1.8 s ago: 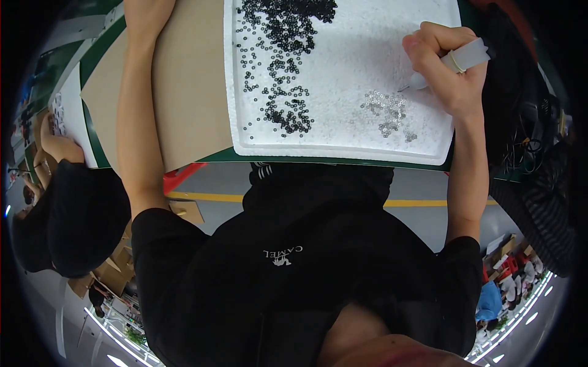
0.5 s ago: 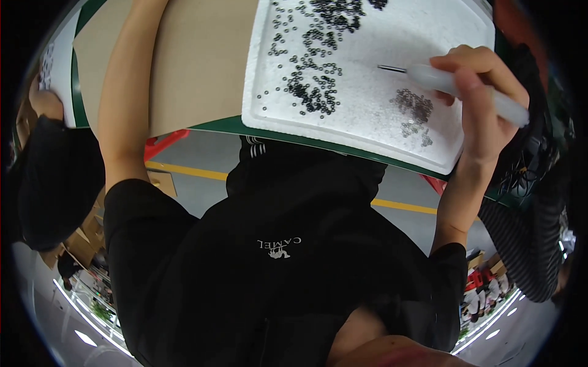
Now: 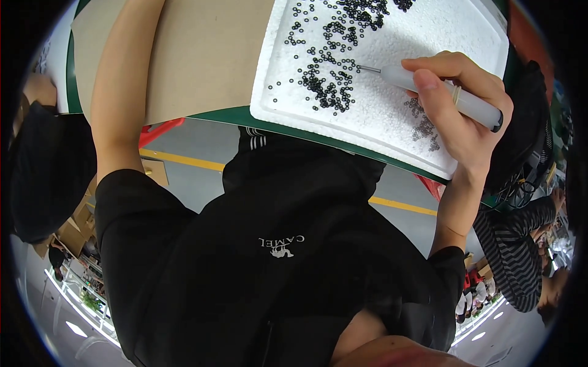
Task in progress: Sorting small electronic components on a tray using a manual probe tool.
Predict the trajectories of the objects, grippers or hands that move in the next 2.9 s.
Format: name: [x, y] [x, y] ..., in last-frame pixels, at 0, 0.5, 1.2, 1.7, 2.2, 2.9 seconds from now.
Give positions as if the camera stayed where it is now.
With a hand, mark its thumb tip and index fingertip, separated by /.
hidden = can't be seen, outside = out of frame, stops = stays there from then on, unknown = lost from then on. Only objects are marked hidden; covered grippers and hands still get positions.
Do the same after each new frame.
white probe tool with metal tip: [434, 91] [453, 75] [520, 58] [526, 59] [538, 68] [485, 24]
right hand: [414, 78]/[407, 66] [437, 72]/[429, 59] [520, 59]/[523, 39] [520, 58]/[534, 53] unknown

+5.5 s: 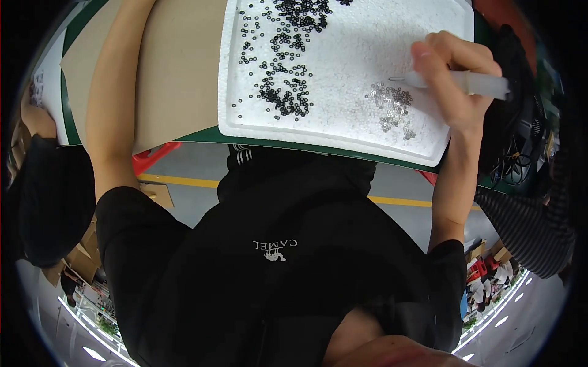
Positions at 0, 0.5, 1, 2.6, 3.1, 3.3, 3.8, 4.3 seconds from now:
white probe tool with metal tip: [450, 82] [397, 79] [388, 69] outside outside outside [469, 63] [485, 53]
right hand: [415, 55]/[432, 75] [360, 70]/[355, 64] [356, 74]/[348, 59] outside [424, 4]/outside [424, 4]/outside [450, 36]/[473, 33] [460, 21]/[459, 42]

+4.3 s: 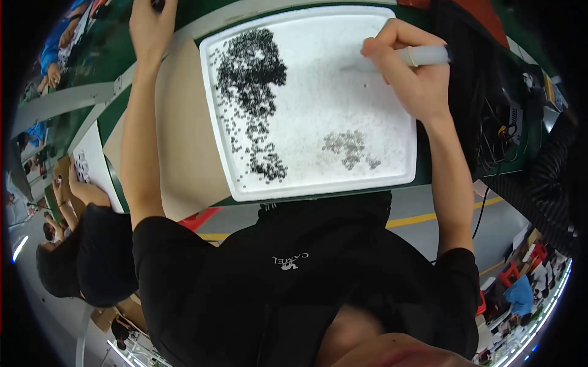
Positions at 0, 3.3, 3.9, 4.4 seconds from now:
white probe tool with metal tip: [404, 58] [319, 148] [325, 136] [372, 58]
right hand: [366, 45]/[378, 64] [303, 153]/[291, 142] [310, 148]/[292, 132] [359, 71]/[368, 56]

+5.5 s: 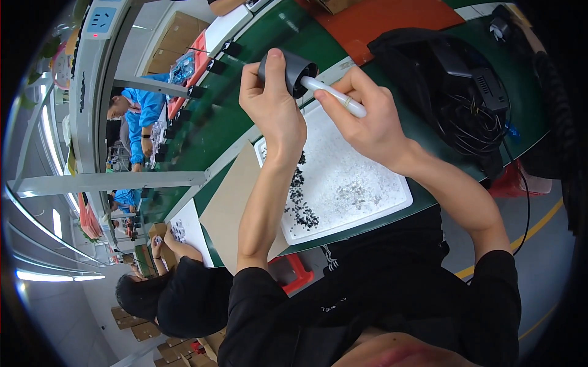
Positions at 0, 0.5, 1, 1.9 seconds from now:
white probe tool with metal tip: [333, 95] [326, 94] [324, 105] [328, 116]
dark gray cylindrical housing: [290, 72] [291, 52] hidden hidden
left hand: [270, 53]/[278, 69] [286, 25]/[289, 42] outside [237, 45]/[226, 39]
right hand: [320, 101]/[334, 105] [318, 88]/[334, 92] [316, 110]/[333, 109] [325, 125]/[316, 106]

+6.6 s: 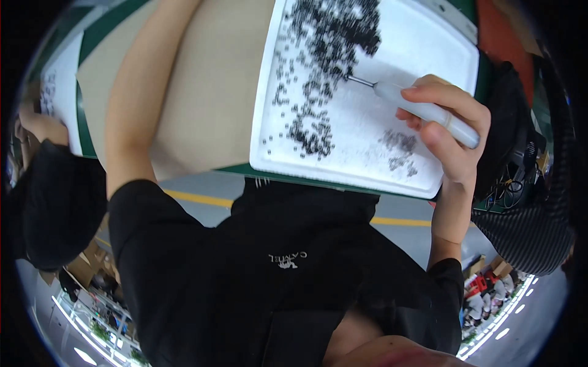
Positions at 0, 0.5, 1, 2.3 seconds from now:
white probe tool with metal tip: [418, 108] [458, 90] [446, 75] [395, 72]
right hand: [408, 132]/[401, 93] [452, 99]/[467, 78] [436, 81]/[450, 50] [396, 91]/[400, 70]

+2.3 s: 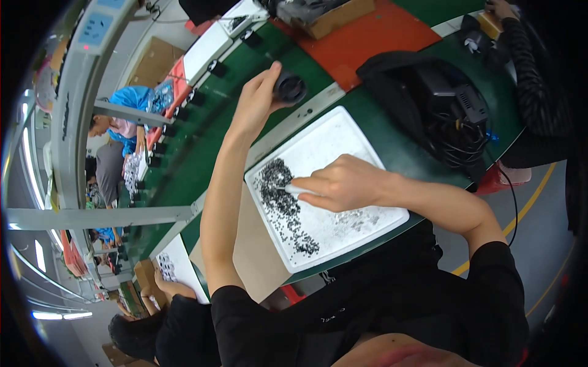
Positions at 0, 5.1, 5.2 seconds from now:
white probe tool with metal tip: [300, 191] [329, 213] [327, 215]
right hand: [307, 198]/[304, 185] [330, 222]/[317, 213] [329, 223]/[315, 216]

